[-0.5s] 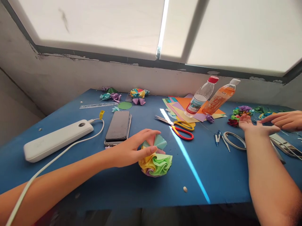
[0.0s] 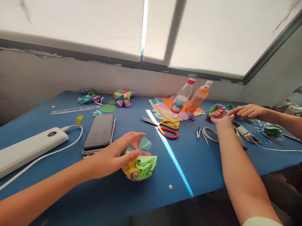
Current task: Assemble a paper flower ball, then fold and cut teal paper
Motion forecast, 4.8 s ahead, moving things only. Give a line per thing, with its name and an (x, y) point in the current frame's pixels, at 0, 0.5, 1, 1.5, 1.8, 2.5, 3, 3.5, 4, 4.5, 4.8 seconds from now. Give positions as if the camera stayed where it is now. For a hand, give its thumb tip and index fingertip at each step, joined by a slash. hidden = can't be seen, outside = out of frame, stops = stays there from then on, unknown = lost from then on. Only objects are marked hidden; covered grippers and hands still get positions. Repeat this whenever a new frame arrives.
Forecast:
white tape roll: (211, 135) (211, 135) (210, 135) (180, 119) (129, 118) (132, 124) (129, 131) (131, 130) (118, 133) (115, 135) (112, 133)
red and yellow scissors: (162, 127) (162, 127) (162, 127) (162, 127) (162, 127) (162, 127) (162, 127) (162, 127) (162, 127) (157, 119) (155, 116)
multicolored partial paper flower ball: (140, 166) (139, 165) (140, 163) (142, 161) (140, 159) stops
left hand: (141, 148)/(144, 136) (140, 147)/(144, 135) (140, 144)/(143, 133) (139, 140)/(143, 131) (128, 127)/(135, 125) (131, 135)/(134, 132) (129, 134)/(124, 148) (128, 136)/(130, 146) (126, 123)/(126, 122) (119, 120)/(123, 122) (116, 118)/(120, 120)

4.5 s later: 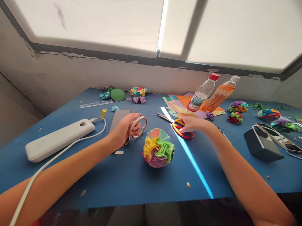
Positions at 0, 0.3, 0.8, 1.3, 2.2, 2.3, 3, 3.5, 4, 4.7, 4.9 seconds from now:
white tape roll: (138, 127) (135, 125) (134, 120) (140, 123) (140, 123) (138, 121) (135, 119) (136, 121) (137, 122) (140, 125) (142, 128)
red and yellow scissors: (177, 116) (176, 112) (171, 120) (171, 123) (172, 119) (173, 113) (198, 98) (196, 98) (185, 106) (172, 120) (169, 124)
left hand: (140, 114)/(142, 117) (136, 112)/(140, 114) (136, 109)/(138, 109) (145, 112)/(141, 107) (144, 111)/(141, 107) (139, 108)/(139, 106) (132, 107)/(135, 104) (135, 108)/(138, 105) (137, 110)/(139, 106) (143, 114)/(143, 110) (148, 119)/(146, 112)

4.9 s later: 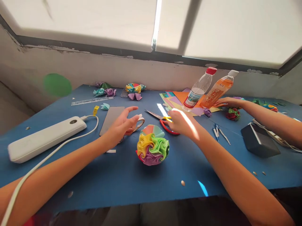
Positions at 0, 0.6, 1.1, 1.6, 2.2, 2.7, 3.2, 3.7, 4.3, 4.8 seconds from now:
teal and pink paper flower cluster: (153, 131) (153, 131) (151, 131) (151, 129) (149, 123) (146, 120) (145, 121) (146, 121) (148, 121) (150, 119)
multicolored partial paper flower ball: (153, 150) (153, 150) (154, 151) (153, 149) (150, 144) (144, 139) (144, 138) (145, 137) (147, 138) (148, 135)
left hand: (140, 115)/(140, 109) (147, 129)/(151, 120) (143, 128)/(148, 125) (144, 127)/(147, 130) (149, 125)/(151, 118) (144, 118)/(144, 115) (146, 120)/(140, 116) (145, 119)/(140, 120) (144, 124)/(152, 114) (143, 125)/(146, 115)
right hand: (165, 121)/(168, 119) (154, 130)/(147, 132) (147, 128)/(148, 126) (147, 134)/(147, 127) (150, 128)/(151, 116) (152, 128)/(156, 133) (150, 129)/(157, 133) (149, 129)/(155, 133) (151, 126)/(160, 134) (151, 123)/(162, 129)

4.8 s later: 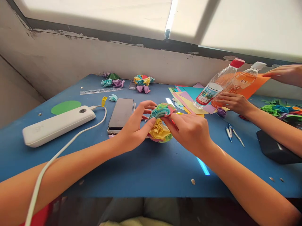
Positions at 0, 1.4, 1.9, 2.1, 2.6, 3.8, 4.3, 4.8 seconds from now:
teal and pink paper flower cluster: (162, 112) (162, 115) (161, 116) (160, 117) (160, 116) (160, 117) (158, 121) (162, 120)
multicolored partial paper flower ball: (160, 130) (159, 132) (161, 133) (161, 134) (162, 135) (166, 151) stops
left hand: (155, 119)/(159, 108) (156, 123)/(161, 107) (157, 125)/(160, 114) (156, 125)/(160, 114) (156, 126)/(159, 115) (156, 116)/(159, 108) (157, 117)/(157, 111) (163, 121)/(151, 118)
right hand: (164, 117)/(174, 125) (162, 121)/(165, 125) (165, 119)/(171, 126) (165, 118)/(171, 126) (160, 120)/(173, 124) (158, 120)/(163, 101) (161, 118)/(155, 109) (162, 116)/(162, 111)

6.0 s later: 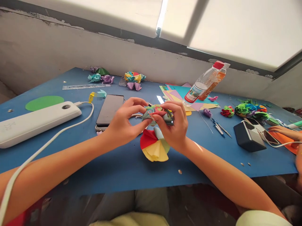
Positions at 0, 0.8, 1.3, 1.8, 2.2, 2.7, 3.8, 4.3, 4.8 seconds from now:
teal and pink paper flower cluster: (156, 116) (155, 116) (150, 113) (148, 111) (148, 112) (146, 118) stops
left hand: (152, 120)/(150, 118) (149, 120)/(150, 121) (144, 116)/(145, 119) (144, 114)/(144, 116) (144, 114)/(144, 116) (141, 101)/(147, 100) (151, 108)/(153, 107) stops
right hand: (155, 115)/(161, 110) (152, 117)/(157, 110) (152, 116)/(152, 108) (153, 115)/(152, 107) (151, 116)/(152, 109) (155, 119)/(152, 108) (150, 119)/(153, 120) stops

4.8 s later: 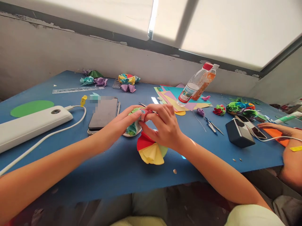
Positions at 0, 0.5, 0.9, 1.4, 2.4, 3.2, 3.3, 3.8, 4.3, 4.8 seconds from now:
right hand: (143, 122)/(144, 122) (144, 121)/(146, 122) (145, 119)/(147, 121) (142, 121)/(146, 122) (143, 121)/(143, 123) (146, 120)/(145, 123) (146, 120)/(145, 123) (151, 116)/(150, 119) (145, 120)/(146, 122) (147, 119)/(147, 123)

